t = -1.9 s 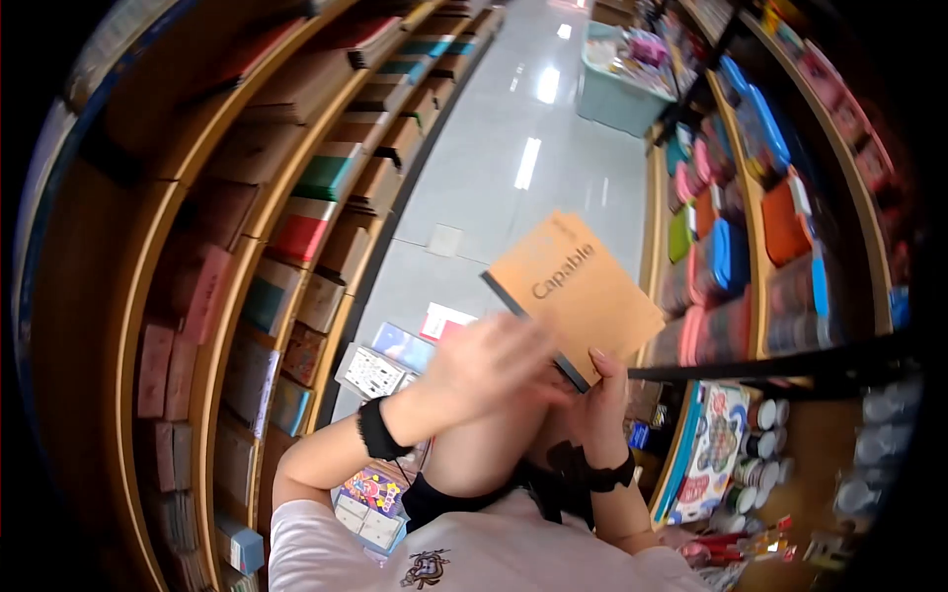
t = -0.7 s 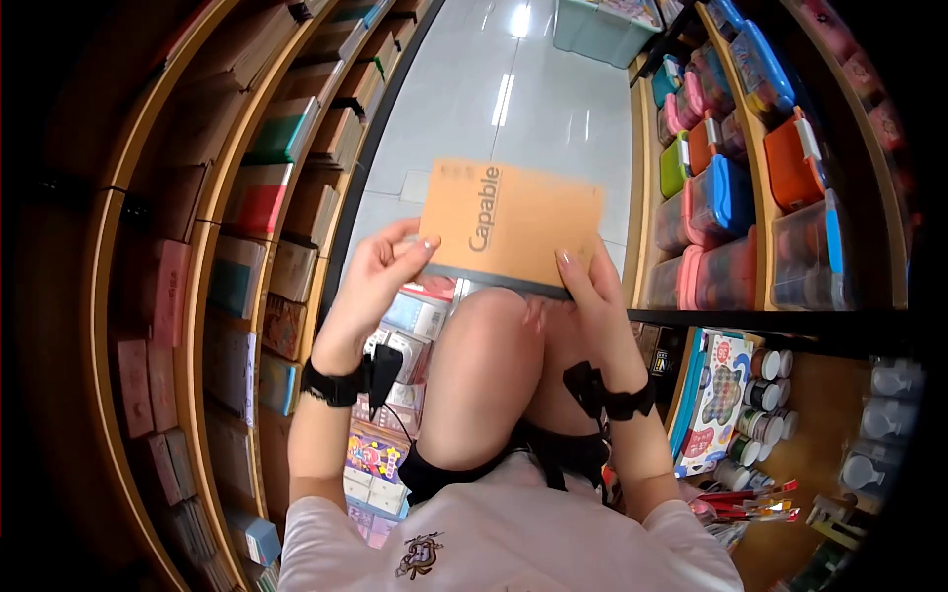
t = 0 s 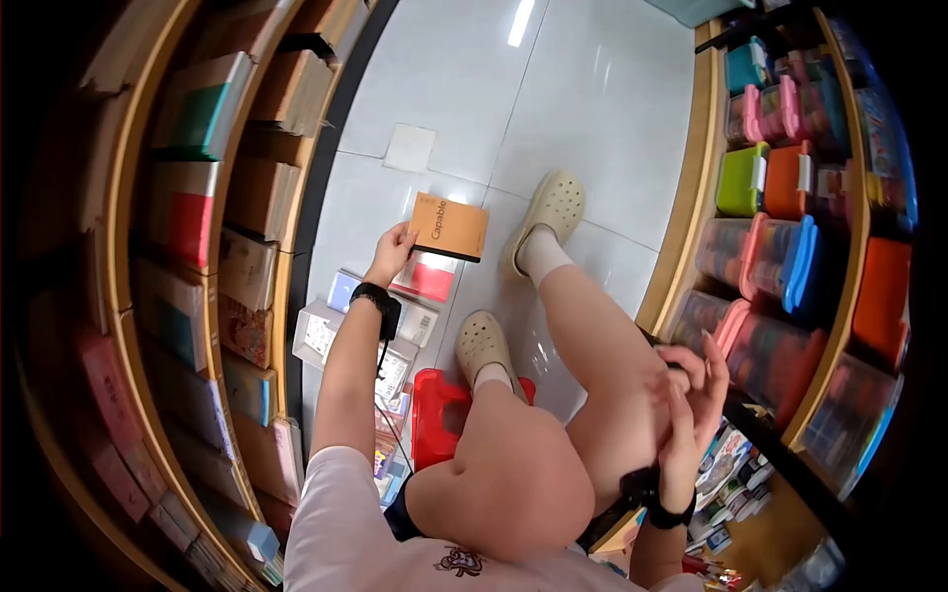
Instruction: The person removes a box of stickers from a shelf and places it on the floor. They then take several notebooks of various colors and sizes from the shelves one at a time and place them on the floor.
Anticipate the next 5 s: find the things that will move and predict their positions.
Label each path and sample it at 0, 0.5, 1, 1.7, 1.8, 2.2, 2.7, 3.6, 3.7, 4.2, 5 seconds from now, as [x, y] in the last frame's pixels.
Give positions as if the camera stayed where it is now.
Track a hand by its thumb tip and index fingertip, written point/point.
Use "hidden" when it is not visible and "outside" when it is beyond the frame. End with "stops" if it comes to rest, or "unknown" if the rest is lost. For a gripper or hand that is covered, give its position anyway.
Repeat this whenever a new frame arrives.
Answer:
brown Capable notebook: [447, 226] [438, 227] [430, 240] stops
right hand: [672, 388]/[706, 336] [668, 367]/[705, 325] [652, 390]/[677, 341] [616, 427]/[628, 398] [615, 429]/[625, 401] [618, 425]/[628, 396] [618, 420]/[626, 394] [618, 418]/[622, 396] [618, 417]/[622, 395] [599, 418]/[601, 397] [614, 418]/[608, 401]

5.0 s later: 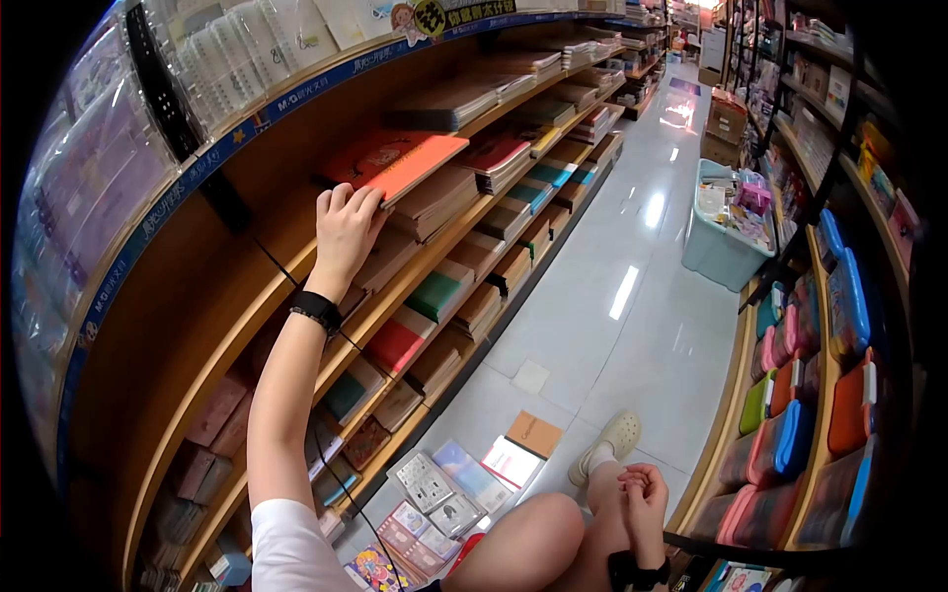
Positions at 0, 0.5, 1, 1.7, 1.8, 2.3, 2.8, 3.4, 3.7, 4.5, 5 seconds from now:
notebook stack with orange rabbit cover: [393, 160] [489, 308] [651, 507] [588, 544] [588, 547] [551, 572] [568, 516] [621, 410] [596, 397] [554, 392] [553, 392]
left hand: [382, 205]/[380, 185] [501, 392]/[512, 375] [588, 548]/[617, 512] [494, 538]/[485, 496] [489, 540]/[484, 500] [454, 558]/[473, 507] [457, 485]/[475, 456] [552, 418]/[583, 422] [559, 403]/[572, 402] [542, 402]/[538, 403] [539, 401]/[536, 403]
right hand: [632, 480]/[629, 469] [639, 473]/[606, 438] [658, 559]/[663, 526] [646, 587]/[680, 550] [646, 588]/[678, 554] outside/[640, 573] [631, 572]/[670, 531] [670, 444]/[672, 424] [649, 473]/[669, 447] [640, 486]/[646, 472] [635, 490]/[639, 475]

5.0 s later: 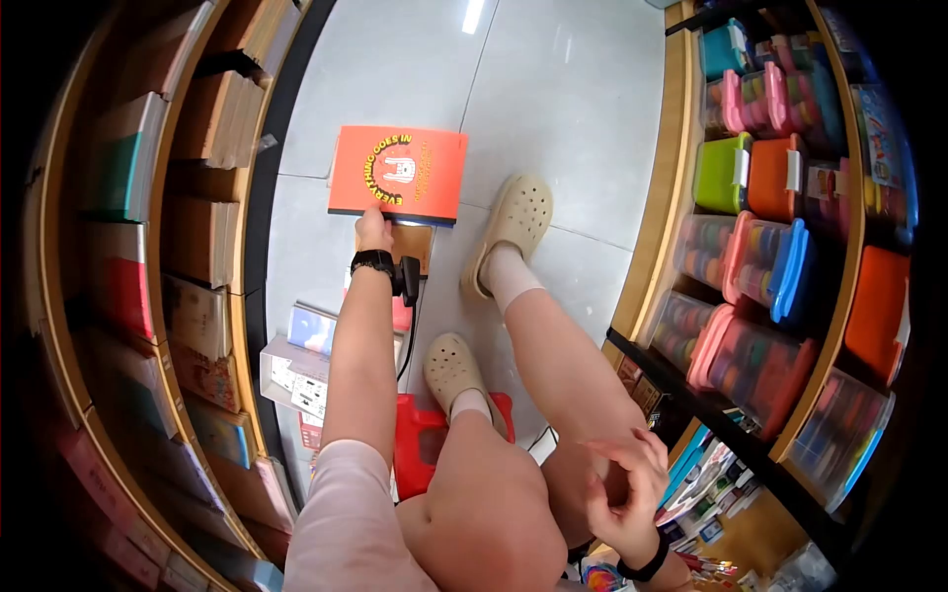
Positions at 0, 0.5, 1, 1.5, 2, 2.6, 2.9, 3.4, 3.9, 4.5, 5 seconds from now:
left hand: [378, 200]/[376, 203] [382, 363]/[380, 353] unknown
right hand: [597, 474]/[601, 451] [565, 535]/[566, 523] [552, 571]/[537, 560] [566, 566]/[560, 560] [570, 563]/[544, 555] [611, 400]/[593, 399] [560, 210]/[530, 215] [656, 199]/[648, 202] unknown

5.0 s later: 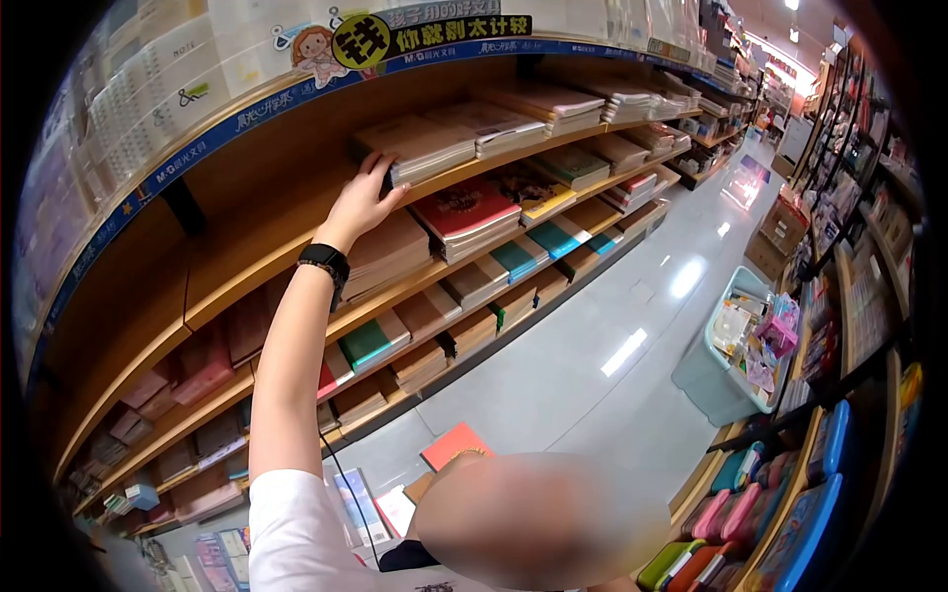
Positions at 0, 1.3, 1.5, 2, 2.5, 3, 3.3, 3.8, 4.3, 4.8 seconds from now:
white notebook stack with blue spines: [418, 147] [418, 147] [418, 147] [410, 148] [413, 149] [414, 160] [434, 179] [476, 325] [502, 409] [506, 417]
left hand: [407, 188]/[395, 157] [357, 141]/[355, 151] [396, 188]/[381, 185] [384, 188]/[365, 192] [380, 203]/[369, 205] [376, 213]/[376, 211] [346, 175]/[348, 170] unknown
right hand: [534, 487]/[531, 477] [531, 493]/[524, 480] [543, 426]/[532, 402] [464, 184]/[476, 154] [454, 189]/[473, 153] [429, 157]/[432, 163] [460, 195]/[457, 195] unknown

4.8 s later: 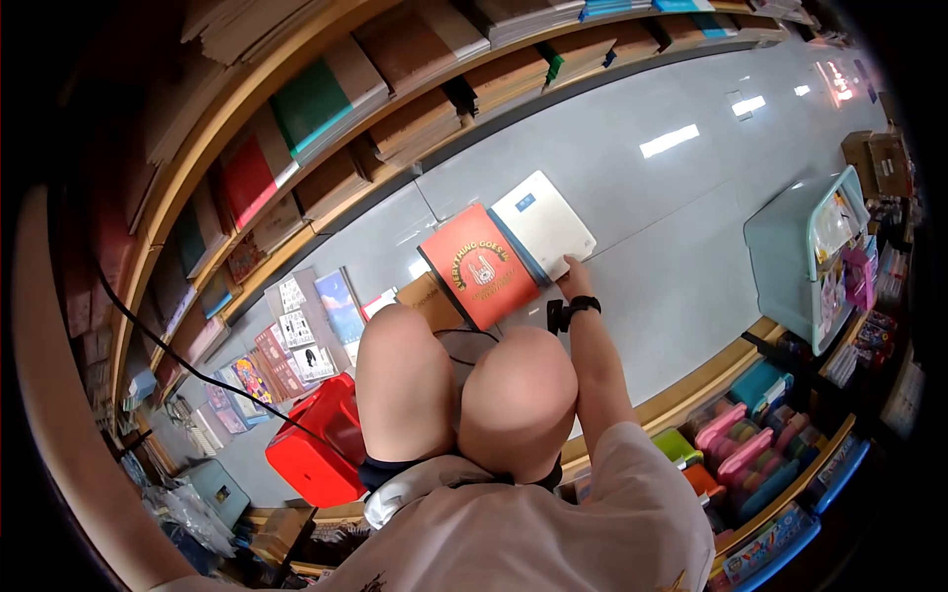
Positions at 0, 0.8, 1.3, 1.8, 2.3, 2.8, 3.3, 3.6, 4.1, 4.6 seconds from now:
white notebook stack with purple cartoon figure: hidden hidden hidden hidden hidden hidden hidden [797, 98] [610, 177] [595, 184]

